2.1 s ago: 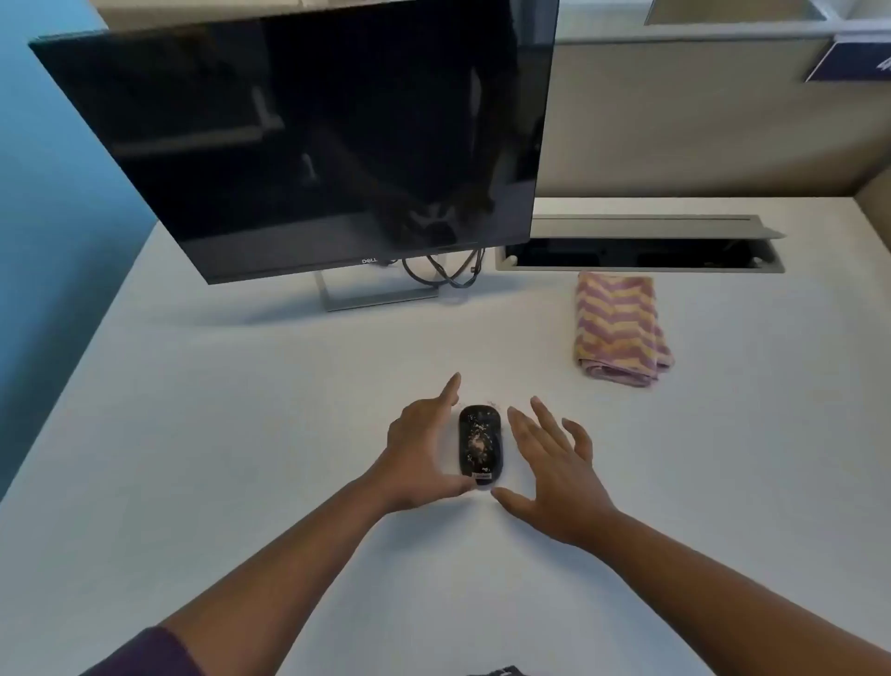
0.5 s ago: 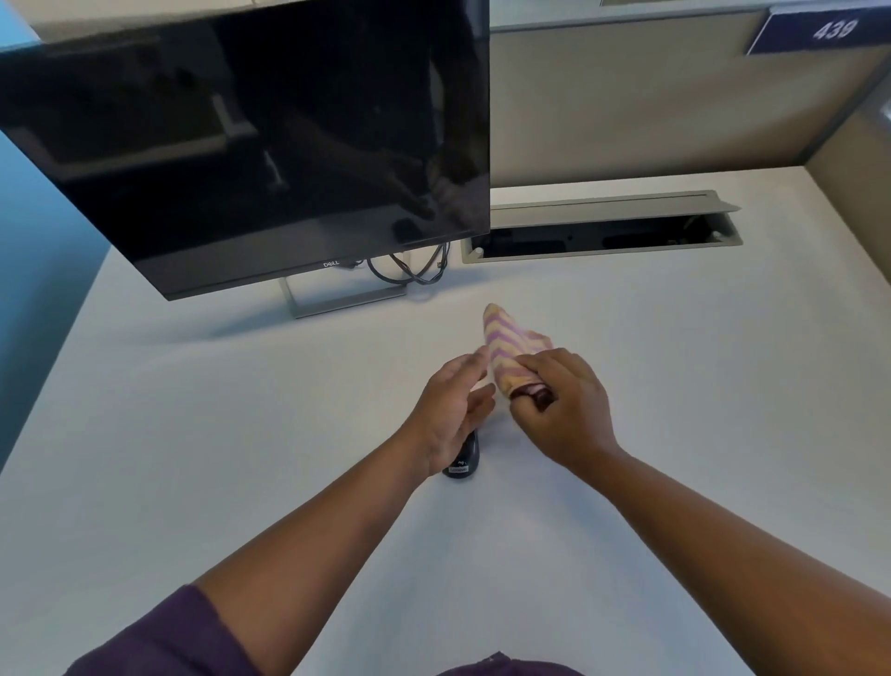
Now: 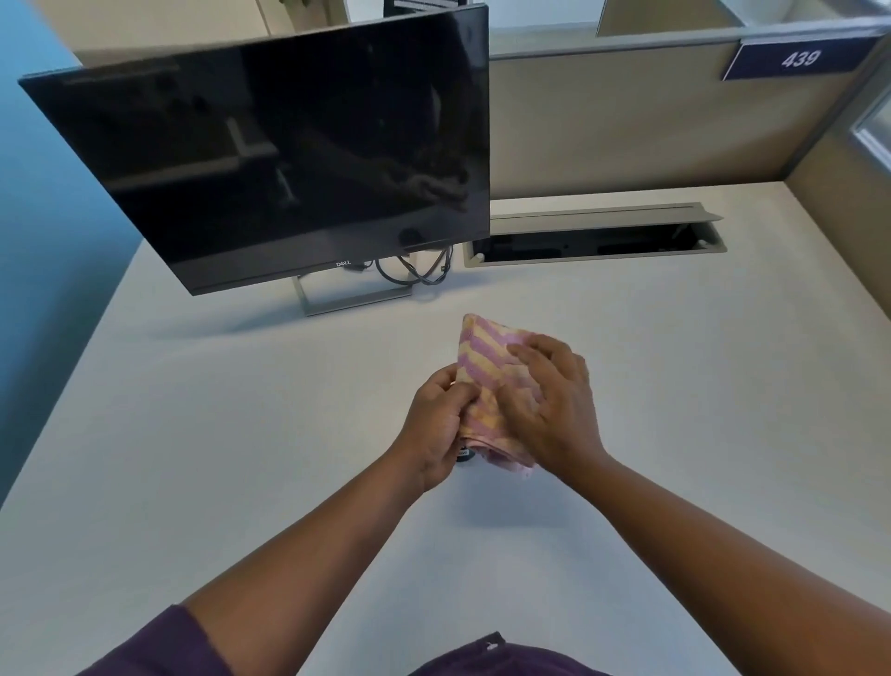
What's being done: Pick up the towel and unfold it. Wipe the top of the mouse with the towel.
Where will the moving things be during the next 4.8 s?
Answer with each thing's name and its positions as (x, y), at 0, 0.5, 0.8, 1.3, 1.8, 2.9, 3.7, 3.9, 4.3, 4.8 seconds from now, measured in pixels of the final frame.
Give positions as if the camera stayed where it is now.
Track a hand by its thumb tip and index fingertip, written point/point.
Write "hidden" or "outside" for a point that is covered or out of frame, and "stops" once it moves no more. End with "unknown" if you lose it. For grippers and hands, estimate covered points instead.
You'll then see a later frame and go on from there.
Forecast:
pink and yellow zigzag towel: (494, 390) (452, 436) (417, 471) (389, 509) (374, 495) (396, 451) (412, 437) stops
left hand: (475, 392)/(487, 374) (415, 417)/(407, 390) (399, 432)/(394, 413) (391, 472)/(392, 469) (406, 447)/(375, 447) (410, 436)/(417, 407) (427, 427)/(442, 394) (431, 427)/(446, 403) (428, 423)/(441, 407) (429, 423)/(444, 389)
right hand: (503, 382)/(513, 350) (474, 401)/(466, 397) (422, 428)/(420, 420) (397, 465)/(381, 456) (402, 501)/(369, 480) (462, 451)/(472, 388) stops

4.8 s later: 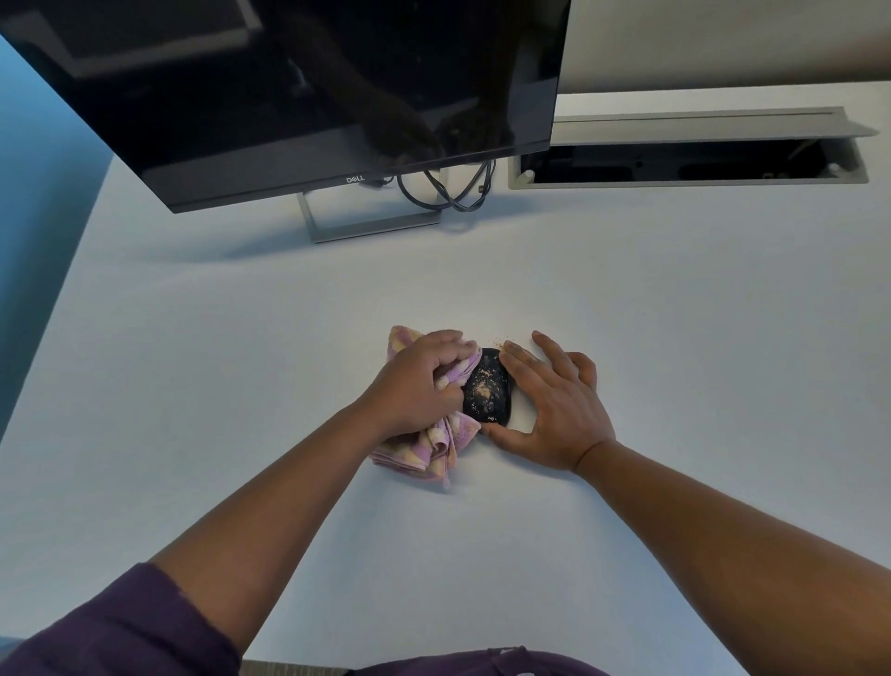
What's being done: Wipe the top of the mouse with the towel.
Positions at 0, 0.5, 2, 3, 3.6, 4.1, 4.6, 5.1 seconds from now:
pink and yellow zigzag towel: (427, 414) (427, 410) (434, 411) (432, 423) (427, 452) (431, 423) (432, 461) (435, 499)
left hand: (453, 388)/(474, 348) (451, 378)/(478, 356) (459, 365)/(471, 344) (463, 376)/(481, 367) (458, 399)/(477, 398) (452, 378)/(461, 384) (463, 422)/(481, 407) (465, 443)/(478, 429)
right hand: (483, 424)/(506, 353) (484, 425)/(505, 354) (486, 425)/(506, 354) (485, 423)/(506, 355) (485, 422)/(506, 354) (485, 423)/(506, 355) (485, 419)/(508, 354) (507, 421)/(521, 355)

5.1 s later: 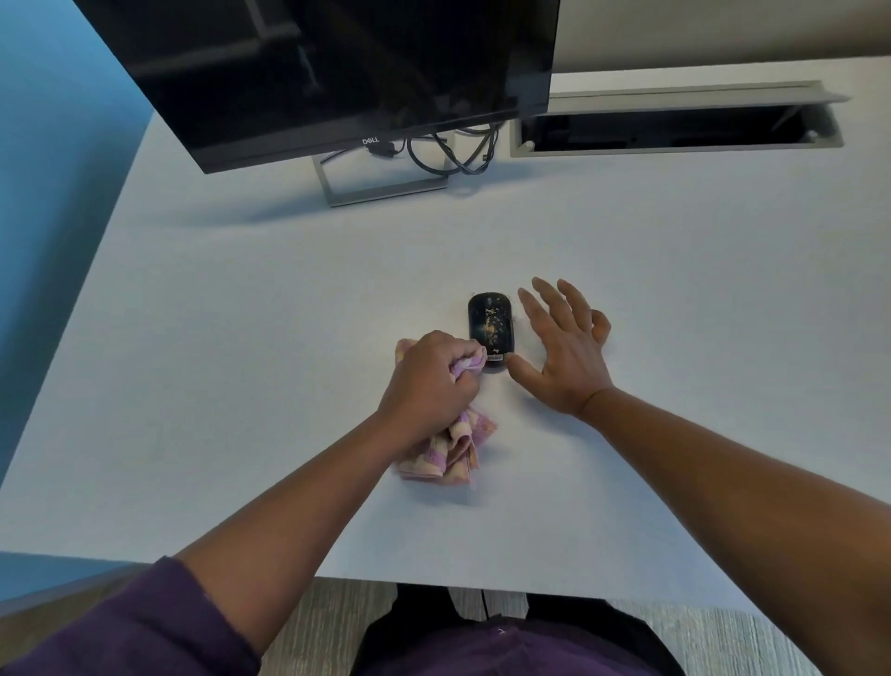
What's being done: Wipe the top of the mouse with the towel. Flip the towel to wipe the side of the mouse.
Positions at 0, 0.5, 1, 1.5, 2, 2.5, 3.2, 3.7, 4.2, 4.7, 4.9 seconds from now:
pink and yellow zigzag towel: (444, 421) (479, 419) (522, 412) (551, 401) (543, 406) (541, 395) (537, 392) (539, 396) (548, 395) (552, 387) (556, 380)
left hand: (471, 369)/(483, 360) (464, 371)/(459, 366) (499, 402)/(478, 392) (509, 417)/(504, 399) (512, 422)/(520, 395) (462, 335)/(464, 297) (480, 341)/(481, 295) (479, 342)/(481, 299) (483, 345)/(479, 296) (497, 357)/(482, 295) (496, 359)/(480, 298)
right hand: (510, 354)/(522, 298) (480, 439)/(474, 386) (562, 394)/(531, 366) (503, 436)/(512, 387) (507, 422)/(517, 387) (513, 381)/(511, 351) (508, 372)/(499, 344) (512, 374)/(496, 363) (537, 357)/(527, 330) (513, 362)/(515, 334) (536, 335)/(518, 315)

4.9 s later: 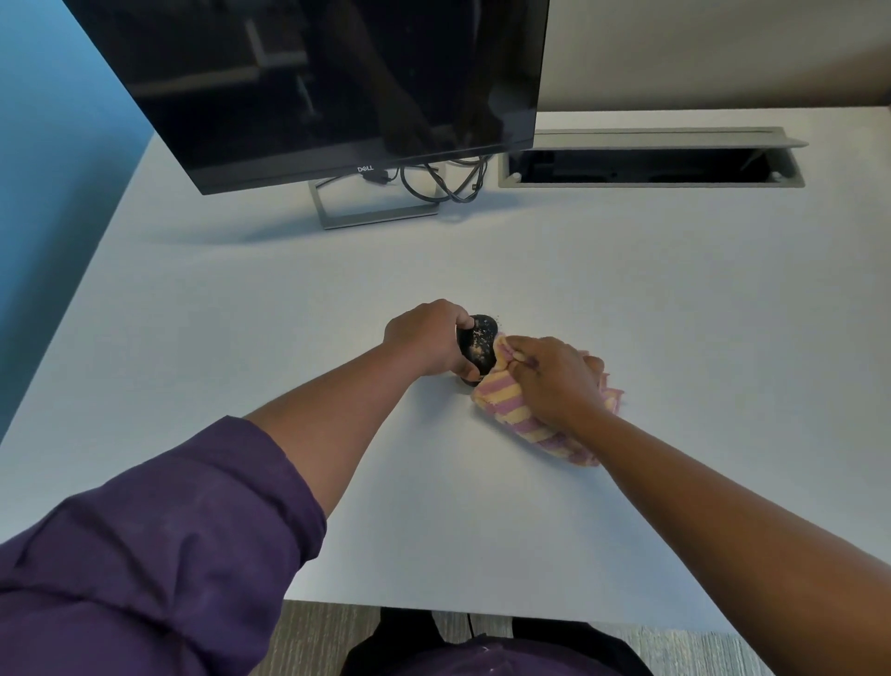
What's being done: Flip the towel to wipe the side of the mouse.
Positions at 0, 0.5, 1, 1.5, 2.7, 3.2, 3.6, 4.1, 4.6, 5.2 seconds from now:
pink and yellow zigzag towel: (540, 401) (549, 377) (548, 360) (547, 357) (542, 349) (539, 338) (542, 356) (545, 368) (545, 377) (544, 394)
right hand: (522, 357)/(504, 337) (497, 354)/(501, 338) (516, 317)/(493, 305) (505, 323)/(480, 327) (496, 315)/(480, 323) (496, 308)/(477, 318) (503, 318)/(482, 327) (503, 330)/(486, 333) (510, 334)/(488, 338) (506, 353)/(487, 354)

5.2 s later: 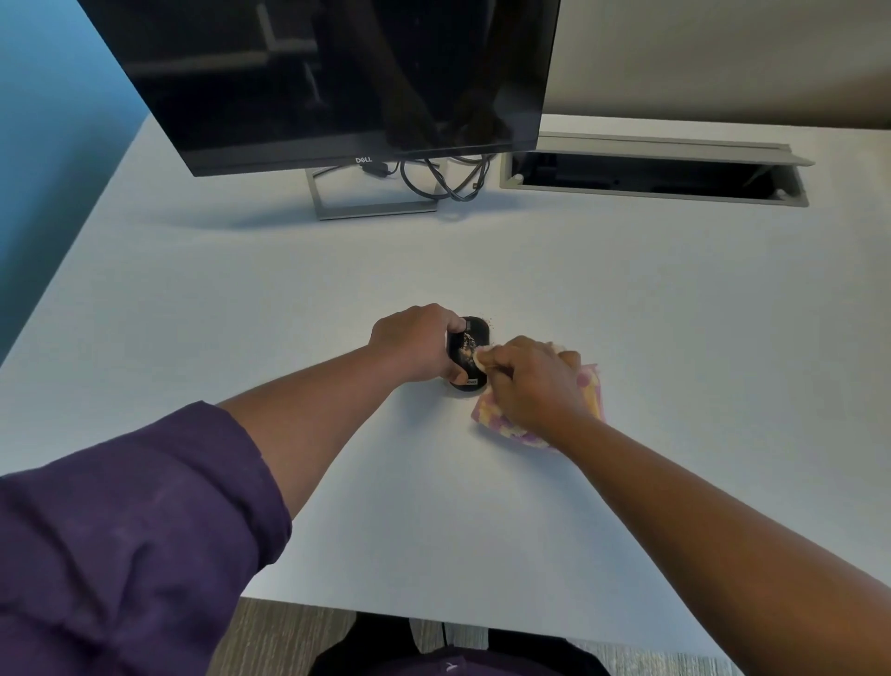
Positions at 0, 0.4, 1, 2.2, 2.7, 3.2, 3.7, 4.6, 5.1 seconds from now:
pink and yellow zigzag towel: (532, 401) (532, 409) (526, 356) (538, 386) (559, 400) (544, 400) (583, 405) (528, 407) (509, 407)
right hand: (496, 357)/(476, 357) (497, 364)/(477, 355) (485, 320)/(459, 322) (496, 368)/(467, 378) (516, 360)/(502, 357) (494, 358)/(508, 344) (523, 360)/(548, 358) (511, 350)/(533, 340) (500, 342)/(505, 327)

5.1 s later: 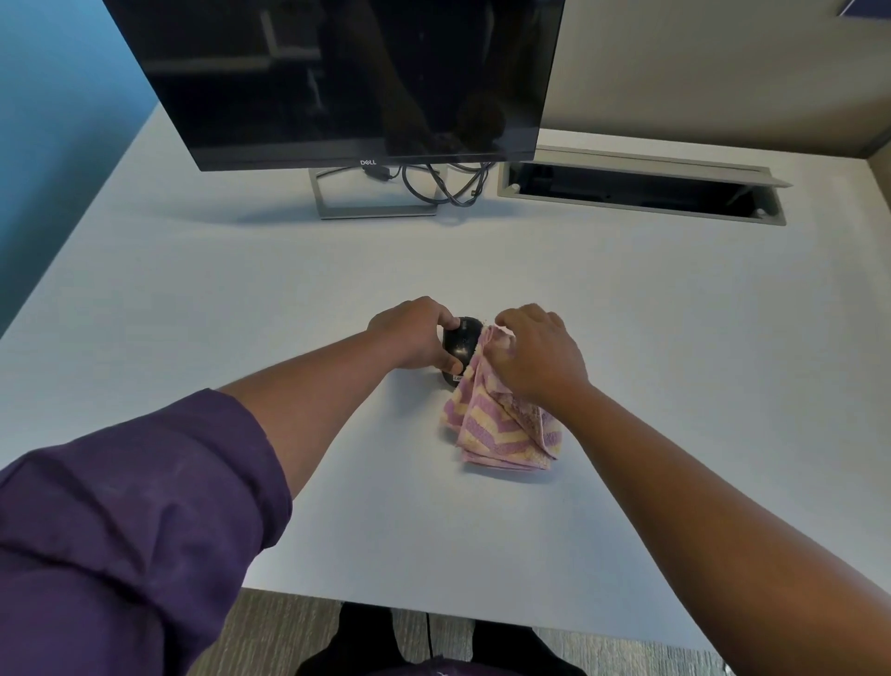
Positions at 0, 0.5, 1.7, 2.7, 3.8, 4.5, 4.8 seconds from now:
pink and yellow zigzag towel: (501, 404) (503, 419) (489, 415) (494, 410) (482, 417) (487, 413) (483, 402)
left hand: (461, 372)/(455, 319) (462, 371)/(455, 319) (467, 372)/(459, 327) (465, 369)/(457, 325) (461, 357)/(459, 316) (459, 360)/(463, 320) (457, 357)/(461, 340)
right hand: (494, 341)/(499, 328) (495, 349)/(491, 346) (473, 338)/(467, 342) (471, 334)/(471, 342) (463, 345)/(457, 353) (463, 344)/(459, 353) (463, 334)/(459, 345)

